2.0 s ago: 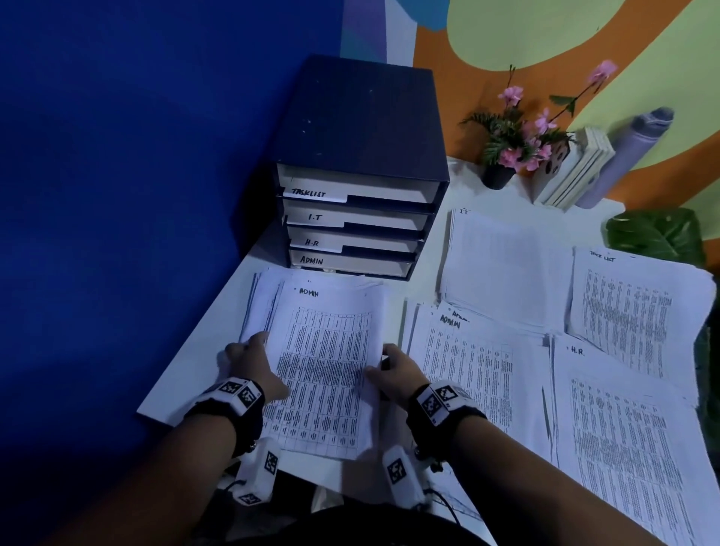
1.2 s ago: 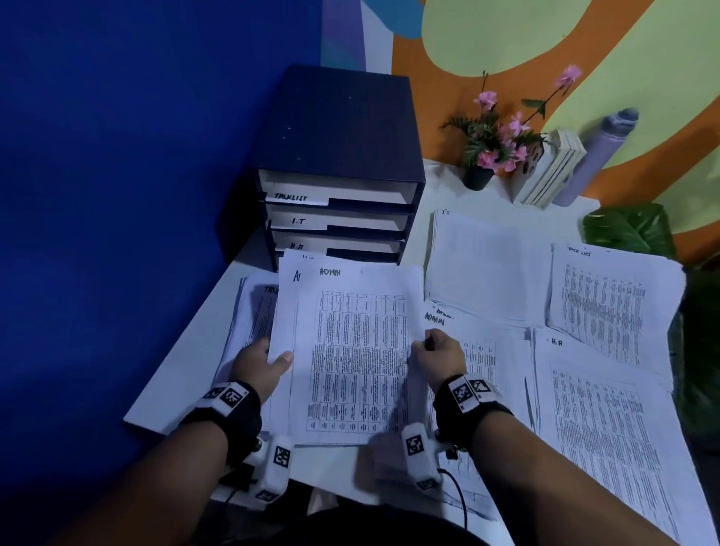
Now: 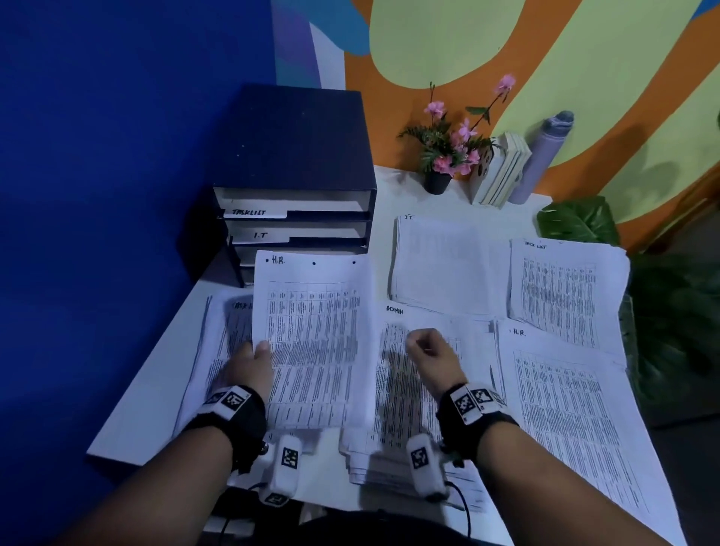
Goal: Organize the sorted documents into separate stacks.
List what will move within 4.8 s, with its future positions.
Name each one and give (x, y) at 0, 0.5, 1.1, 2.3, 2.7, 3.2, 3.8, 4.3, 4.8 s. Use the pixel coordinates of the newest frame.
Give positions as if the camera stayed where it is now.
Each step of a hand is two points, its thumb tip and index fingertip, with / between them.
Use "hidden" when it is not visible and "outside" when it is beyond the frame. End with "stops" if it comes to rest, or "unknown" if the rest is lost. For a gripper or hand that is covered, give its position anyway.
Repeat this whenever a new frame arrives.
printed sheet headed H.R.: (314, 340) (418, 329) (580, 411) stops
bunch of sheets headed TASK LIST: hidden (262, 362) (262, 362) (318, 383) (334, 384) (315, 397) (324, 394) (315, 388) (324, 406)
left hand: (261, 338)/(258, 344) (287, 350)/(270, 329) (302, 368)/(271, 351) (238, 390)/(202, 366) (231, 373)/(217, 366) (250, 373)/(244, 362) (223, 361)/(215, 326) (243, 359)/(239, 368) (227, 367)/(226, 362)
right hand: (406, 343)/(408, 343) (481, 363)/(481, 338) (610, 436)/(642, 419) (365, 351)/(366, 357) (386, 368)/(379, 357) (363, 356)/(364, 353) (374, 353)/(364, 340) (363, 349)/(364, 346) (381, 364)/(373, 364)

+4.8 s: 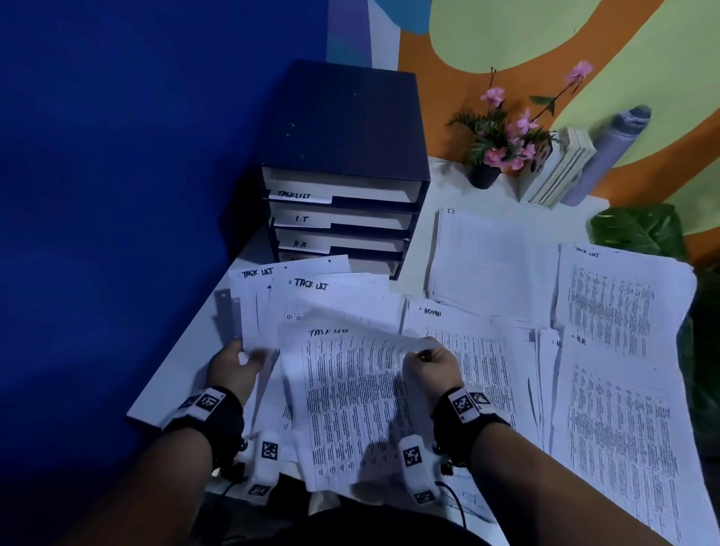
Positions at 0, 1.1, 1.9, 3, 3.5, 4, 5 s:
bunch of sheets headed TASK LIST: (351, 396) (349, 390) (351, 296) (589, 300) (606, 300) stops
printed sheets headed TASK LIST: hidden hidden (321, 366) (321, 366) (321, 366) (321, 366) (355, 382)
left hand: (261, 347)/(261, 342) (257, 329)/(270, 326) (305, 300)/(294, 280) (411, 318)/(407, 299) (366, 350)/(347, 325) (309, 382)/(284, 352) (274, 374)/(258, 329)
right hand: (414, 362)/(406, 361) (403, 362)/(396, 343) (401, 320)/(413, 284) (660, 354)/(658, 354) (607, 337)/(595, 322) (401, 376)/(400, 372) (408, 372)/(404, 371)

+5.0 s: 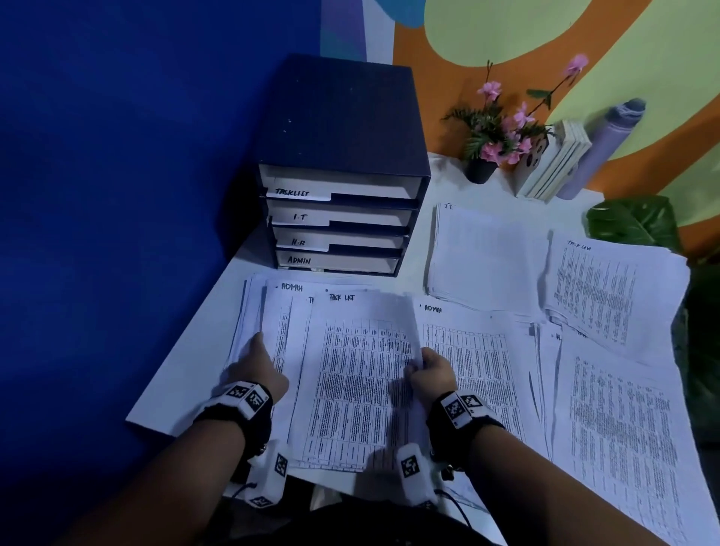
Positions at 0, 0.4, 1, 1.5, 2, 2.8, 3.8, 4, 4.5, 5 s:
printed sheets headed TASK LIST: (358, 381) (366, 355) (455, 340) (607, 287) (624, 306) stops
printed sheet headed ADMIN: (279, 338) (300, 331) (430, 333) (537, 350) (521, 357) (391, 394) (471, 362) stops
bunch of sheets headed TASK LIST: hidden hidden (289, 350) (289, 350) (289, 350) (289, 350) (336, 357) (349, 361) (343, 403) (343, 382)
left hand: (275, 375)/(257, 330) (289, 349)/(281, 332) (361, 331)/(364, 327) (401, 342)/(397, 329) (391, 351)/(392, 338) (315, 394)/(264, 341) (282, 345)/(281, 343) (297, 337)/(297, 337) (291, 378)/(248, 346) (269, 357)/(274, 340)
right hand: (411, 370)/(406, 368) (410, 356)/(412, 352) (531, 348)/(533, 326) (665, 336)/(655, 308) (518, 323)/(519, 314) (410, 375)/(415, 373) (473, 346)/(498, 310) (397, 338)/(408, 339) (401, 373)/(411, 372) (390, 353)/(398, 357)

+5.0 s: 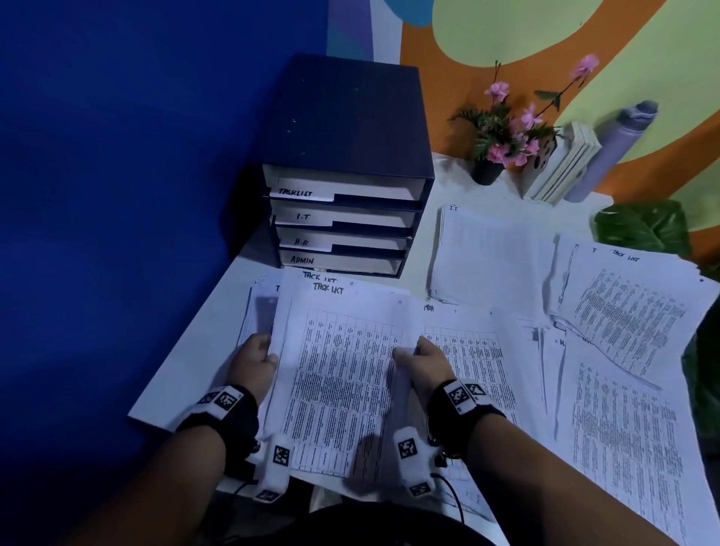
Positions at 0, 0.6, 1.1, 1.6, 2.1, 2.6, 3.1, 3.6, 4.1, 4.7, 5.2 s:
bunch of sheets headed TASK LIST: (343, 383) (347, 394) (350, 397) (345, 407) (354, 405) (346, 405) (353, 408) (351, 400) (350, 404) (361, 318) (366, 284)
left hand: (270, 356)/(276, 340) (268, 363)/(243, 334) (228, 350)/(237, 345) (260, 358)/(252, 338) (243, 358)/(244, 344) (257, 350)/(265, 352) (276, 367)/(247, 343) (270, 351)/(263, 347) (254, 344)/(263, 347) (305, 294)/(298, 276) (325, 289)/(327, 288)
right hand: (391, 355)/(399, 360) (397, 358)/(410, 363) (398, 357)/(403, 362) (395, 366)/(384, 351) (401, 359)/(396, 350) (393, 353)/(392, 353) (402, 356)/(402, 345) (398, 352)/(391, 339) (394, 352)/(389, 336) (432, 290)/(438, 275) (435, 322)/(440, 300)

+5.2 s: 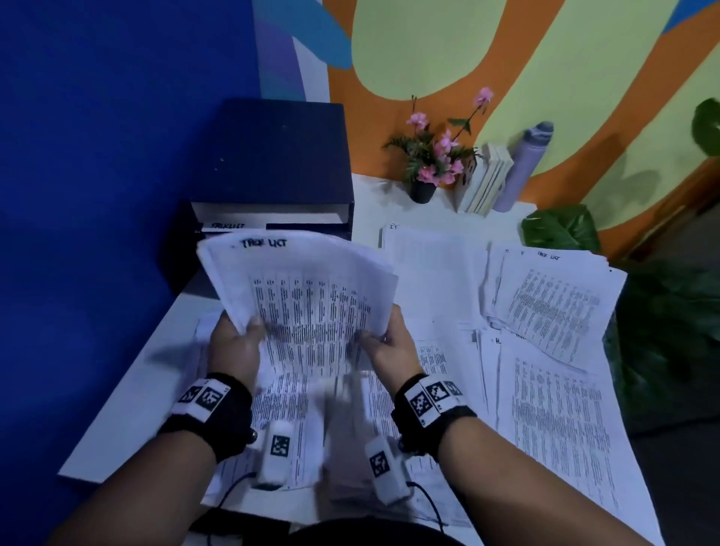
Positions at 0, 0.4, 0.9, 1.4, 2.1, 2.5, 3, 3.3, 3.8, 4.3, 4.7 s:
bunch of sheets headed TASK LIST: (304, 306) (389, 284) (545, 287) (525, 287) stops
bunch of sheets headed ADMIN: (276, 411) (276, 411) (276, 411) (276, 411) (281, 416) (286, 404) (281, 408) (296, 407) (294, 406) (309, 408) (298, 413)
left hand: (258, 316)/(261, 315) (307, 314)/(295, 295) (329, 357)/(318, 335) (274, 393)/(230, 376) (246, 412)/(216, 376) (217, 379)/(212, 381) (229, 376)/(225, 379) (222, 380)/(215, 385) (234, 382)/(224, 367) (221, 373)/(220, 368) (220, 375)/(225, 359)
right hand: (364, 335)/(367, 313) (478, 338)/(467, 337) (582, 344)/(595, 338) (436, 360)/(426, 349) (342, 380)/(350, 382) (359, 378)/(366, 379) (343, 365)/(360, 371) (362, 363)/(372, 367) (357, 369)/(358, 363) (367, 367)/(377, 366) (361, 365)/(360, 359)

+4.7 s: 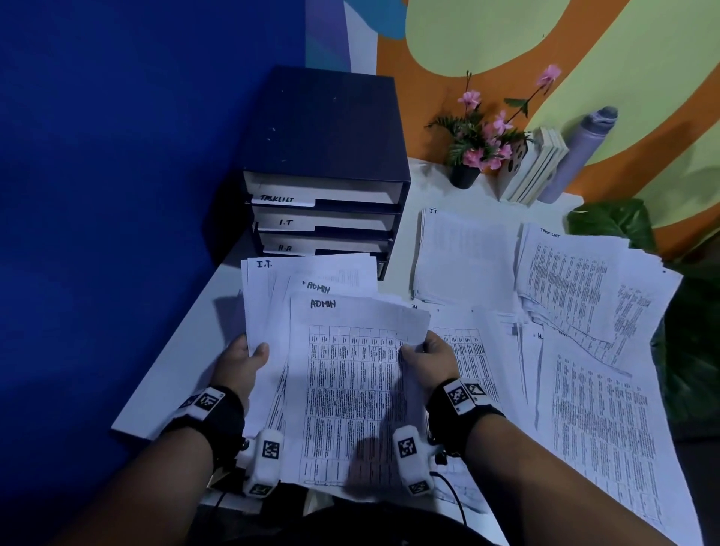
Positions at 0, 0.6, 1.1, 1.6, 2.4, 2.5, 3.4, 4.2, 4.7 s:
bunch of sheets headed ADMIN: (351, 392) (360, 392) (433, 380) (471, 398) stops
faintly printed sheets headed I.T.: (270, 315) (272, 306) (292, 323) (352, 295) (425, 312) (454, 299) (472, 264) stops
printed sheet headed ADMIN: hidden hidden (375, 364) (375, 364) (375, 364) (375, 364) (375, 364) (313, 371) (346, 358)
left hand: (264, 348)/(268, 332) (279, 343)/(276, 333) (250, 321)/(246, 323) (307, 297)/(307, 289) (359, 322)/(353, 297) (355, 328)/(348, 303) (309, 363)/(269, 342) (261, 369)/(258, 357) (264, 351)/(266, 356)
right hand: (402, 349)/(401, 343) (408, 350)/(405, 340) (481, 330)/(483, 333) (436, 322)/(445, 299) (509, 339)/(510, 324) (534, 341)/(528, 331) (439, 321)/(441, 311) (362, 364)/(367, 362) (399, 344)/(413, 352)

